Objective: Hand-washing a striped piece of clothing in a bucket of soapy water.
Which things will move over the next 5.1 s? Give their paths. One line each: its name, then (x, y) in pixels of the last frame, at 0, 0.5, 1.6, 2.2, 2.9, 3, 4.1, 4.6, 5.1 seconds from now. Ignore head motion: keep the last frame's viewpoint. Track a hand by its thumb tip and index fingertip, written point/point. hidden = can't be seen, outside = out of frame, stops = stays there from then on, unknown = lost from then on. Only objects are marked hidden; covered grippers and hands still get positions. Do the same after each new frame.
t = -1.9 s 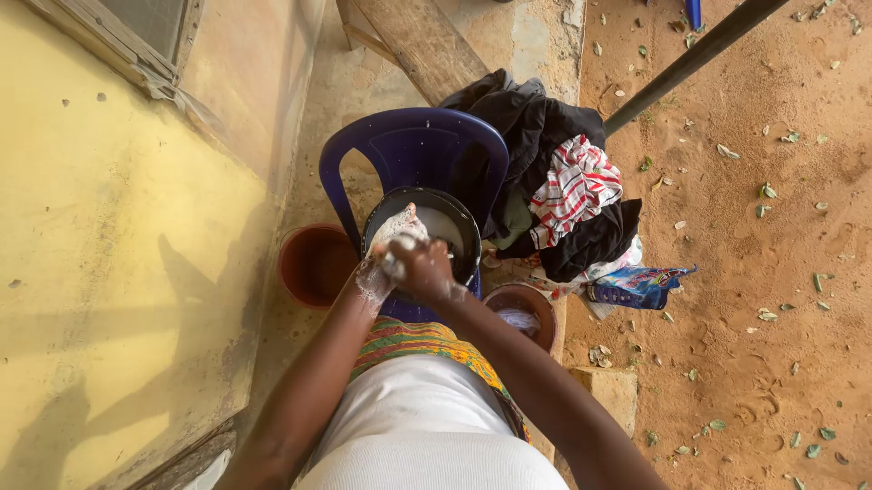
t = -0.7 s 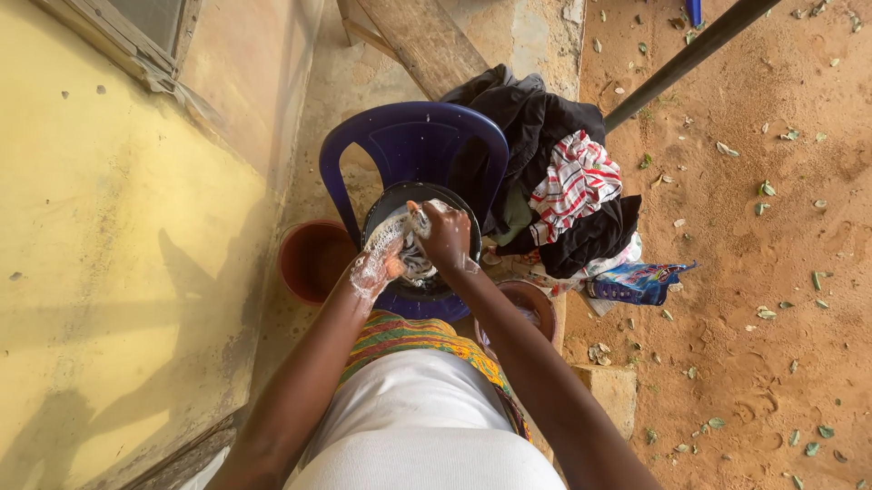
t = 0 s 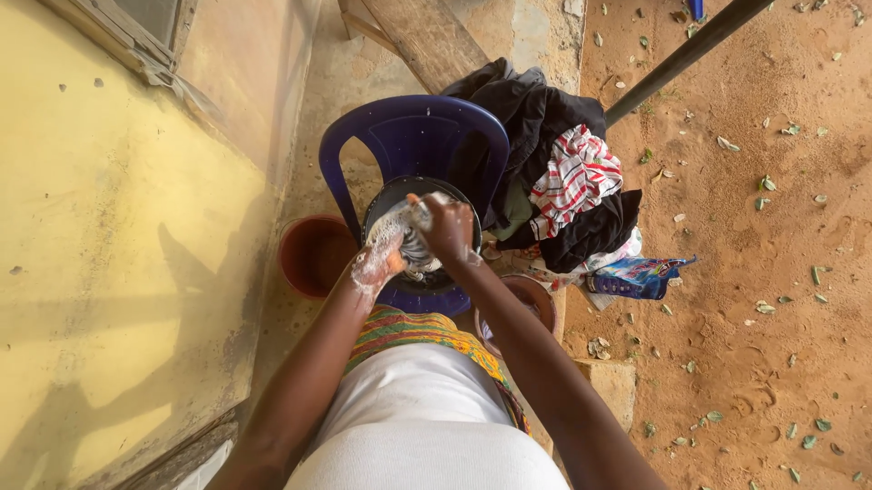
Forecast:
black-and-white striped garment: (416, 248) (413, 241) (413, 249) (428, 215) (462, 164) (462, 166) (409, 242) (413, 259) (425, 243)
left hand: (409, 211)/(425, 223) (404, 215)/(421, 219) (409, 200)/(422, 212) (417, 234)/(410, 185) (411, 190)/(385, 156) (406, 193)/(394, 171) (405, 186)/(410, 208) (415, 182)/(421, 197) (411, 227)/(413, 221)
right hand: (409, 226)/(413, 207) (401, 225)/(410, 208) (410, 214)/(413, 199) (512, 127)/(496, 123) outside (788, 6)/(800, 1) (358, 273)/(369, 260) (405, 210)/(413, 198) (459, 198)/(457, 193)

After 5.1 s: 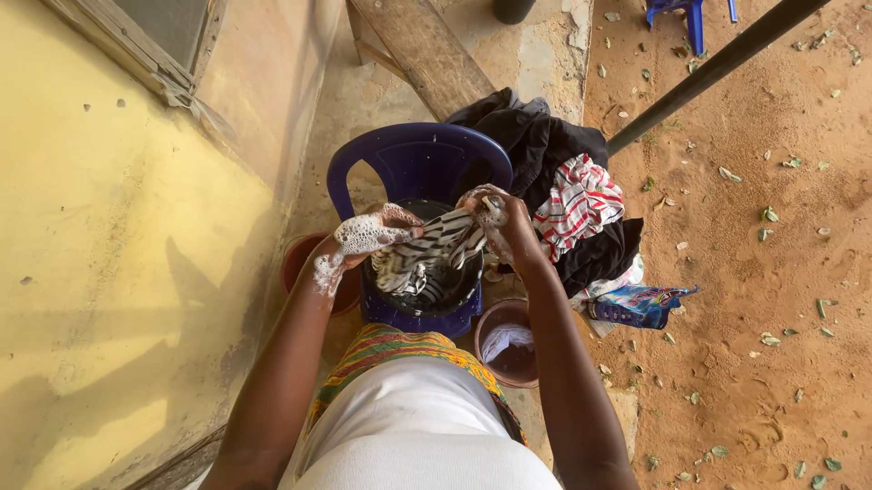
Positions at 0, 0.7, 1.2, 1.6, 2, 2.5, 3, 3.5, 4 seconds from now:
black-and-white striped garment: (429, 250) (425, 250) (413, 256) (415, 262) (424, 250) (415, 250) (413, 256) (430, 248) (413, 263)
left hand: (416, 235)/(418, 229) (375, 249)/(405, 203) (392, 202)/(414, 203) (391, 215)/(414, 222) (399, 202)/(418, 205) (409, 229)/(413, 209) (393, 209)/(411, 228) (394, 216)/(405, 202) (395, 213)/(413, 225)
right hand: (464, 207)/(463, 203) (375, 281)/(371, 272) (408, 228)/(411, 209) (397, 239)/(405, 221) (384, 280)/(382, 257) (400, 259)/(394, 232) (401, 239)/(411, 222) (379, 272)/(371, 263) (393, 246)/(397, 233)

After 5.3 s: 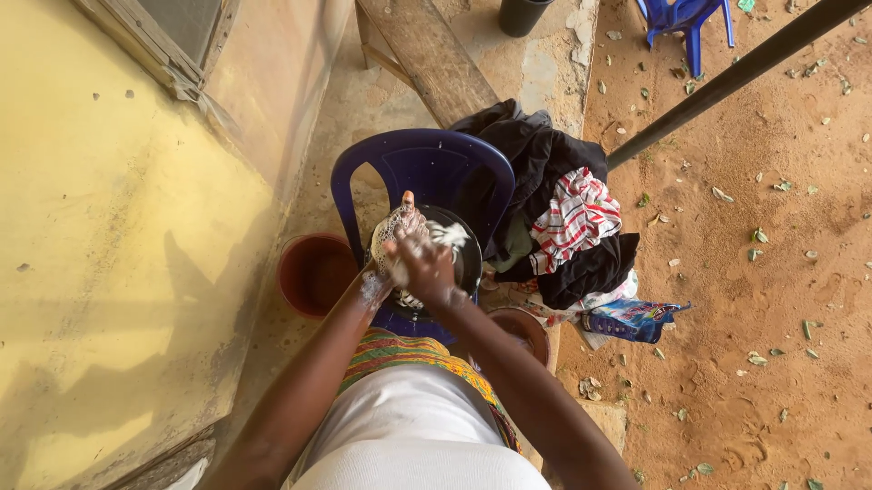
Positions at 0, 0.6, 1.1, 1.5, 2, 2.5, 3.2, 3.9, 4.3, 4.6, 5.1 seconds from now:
black-and-white striped garment: (428, 248) (418, 265) (412, 271) (411, 269) (427, 248) (428, 241) (410, 243) (412, 255) (414, 252) (423, 259) (418, 251)
left hand: (405, 203)/(423, 210) (401, 208)/(412, 205) (410, 220)/(421, 223) (397, 204)/(410, 205) (404, 208)/(414, 205) (414, 200)/(416, 214) (419, 225)/(431, 224) (410, 232)/(422, 232) (413, 226)/(425, 226) (405, 204)/(416, 210) (411, 225)/(426, 235)
right hand: (395, 249)/(389, 234) (408, 231)/(408, 221) (394, 229)/(404, 219) (401, 233)/(403, 229) (458, 165)/(449, 167) (499, 229)/(470, 223) (389, 268)/(385, 250) (397, 278)/(397, 267) (405, 277)/(408, 257) (429, 229)/(428, 222) (398, 275)/(397, 254)

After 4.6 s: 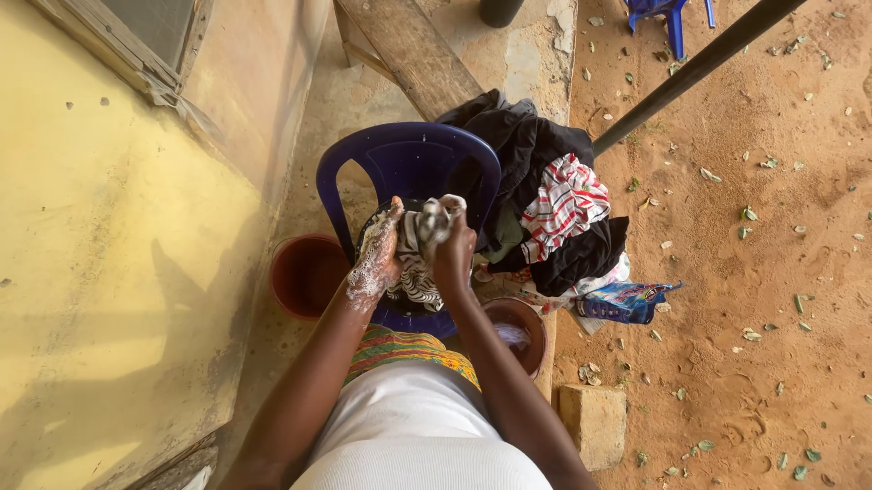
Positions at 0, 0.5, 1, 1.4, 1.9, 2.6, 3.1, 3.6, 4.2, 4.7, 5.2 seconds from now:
black-and-white striped garment: (416, 256) (410, 249) (404, 251) (408, 263) (429, 265) (407, 276) (413, 258) (400, 241) (416, 243) (395, 248) (414, 251)
left hand: (394, 202)/(406, 208) (401, 223)/(418, 232) (405, 220)/(420, 225) (407, 225)/(419, 226) (412, 250)/(418, 241) (404, 225)/(420, 233) (405, 225)/(417, 208) (367, 178)/(381, 190) (359, 195)/(383, 203) (381, 210)/(392, 219) (410, 215)/(405, 226)
right hand: (420, 226)/(419, 219) (391, 274)/(389, 252) (394, 272)/(390, 251) (412, 239)/(417, 223) (450, 222)/(465, 206) (392, 254)/(398, 237) (436, 208)/(443, 178) (488, 250)/(485, 251) (449, 221)/(440, 221) (390, 256)/(398, 245) (409, 247)/(422, 231)

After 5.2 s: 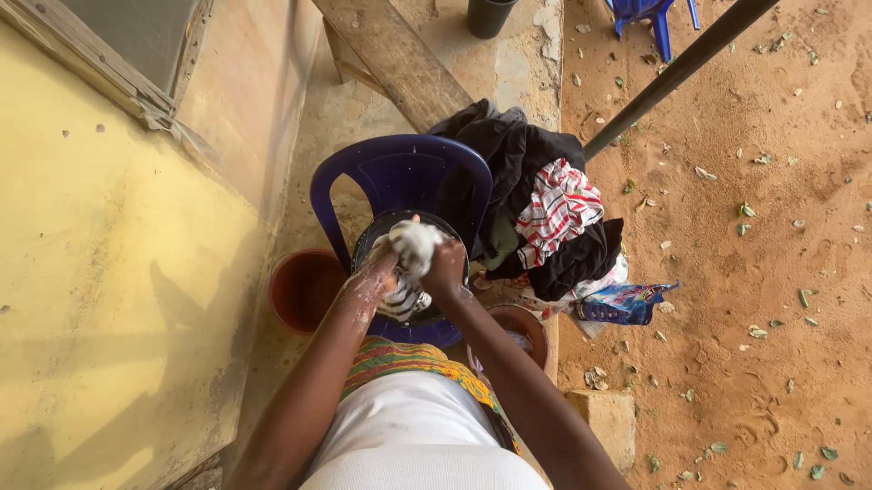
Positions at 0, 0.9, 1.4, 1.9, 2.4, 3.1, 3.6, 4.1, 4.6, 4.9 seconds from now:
black-and-white striped garment: (411, 261) (414, 258) (394, 254) (413, 262) (403, 256) (416, 266) (406, 253) (406, 262) (417, 271) (416, 261)
left hand: (405, 225)/(402, 236) (401, 229)/(422, 233) (407, 228)/(422, 242) (405, 216)/(419, 227) (413, 220)/(427, 236) (397, 211)/(409, 225) (401, 240)/(416, 254) (396, 257)/(418, 266) (389, 247)/(413, 261) (397, 249)/(410, 250)
right hand: (406, 257)/(418, 241) (406, 252)/(407, 244) (382, 290)/(380, 265) (412, 256)/(414, 230) (390, 258)/(402, 237) (445, 219)/(439, 200) (404, 265)/(410, 244) (406, 285)/(394, 268) (419, 272)/(423, 243) (433, 285)/(444, 246)

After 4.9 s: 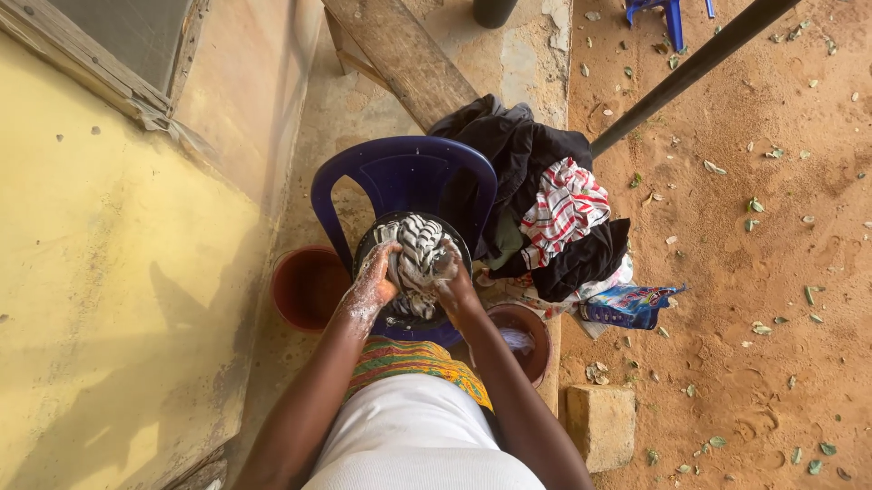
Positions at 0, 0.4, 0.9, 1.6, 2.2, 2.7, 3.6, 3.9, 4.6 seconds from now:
black-and-white striped garment: (416, 256) (417, 260) (431, 265) (440, 256) (443, 256) (414, 270) stops
left hand: (397, 243)/(409, 244) (387, 256)/(407, 241) (408, 265)/(406, 251) (425, 230)/(418, 212) (421, 225)/(431, 234) (409, 232)/(432, 232) (413, 234)/(413, 223) (410, 230)/(418, 230) (400, 239)/(404, 231)
right hand: (432, 280)/(444, 241) (454, 260)/(452, 257) (438, 232)/(435, 212) (477, 238)/(465, 210) (470, 205)/(475, 214) (408, 284)/(408, 261) (404, 287)/(396, 266) (400, 280)/(392, 260) (399, 269)/(392, 251)

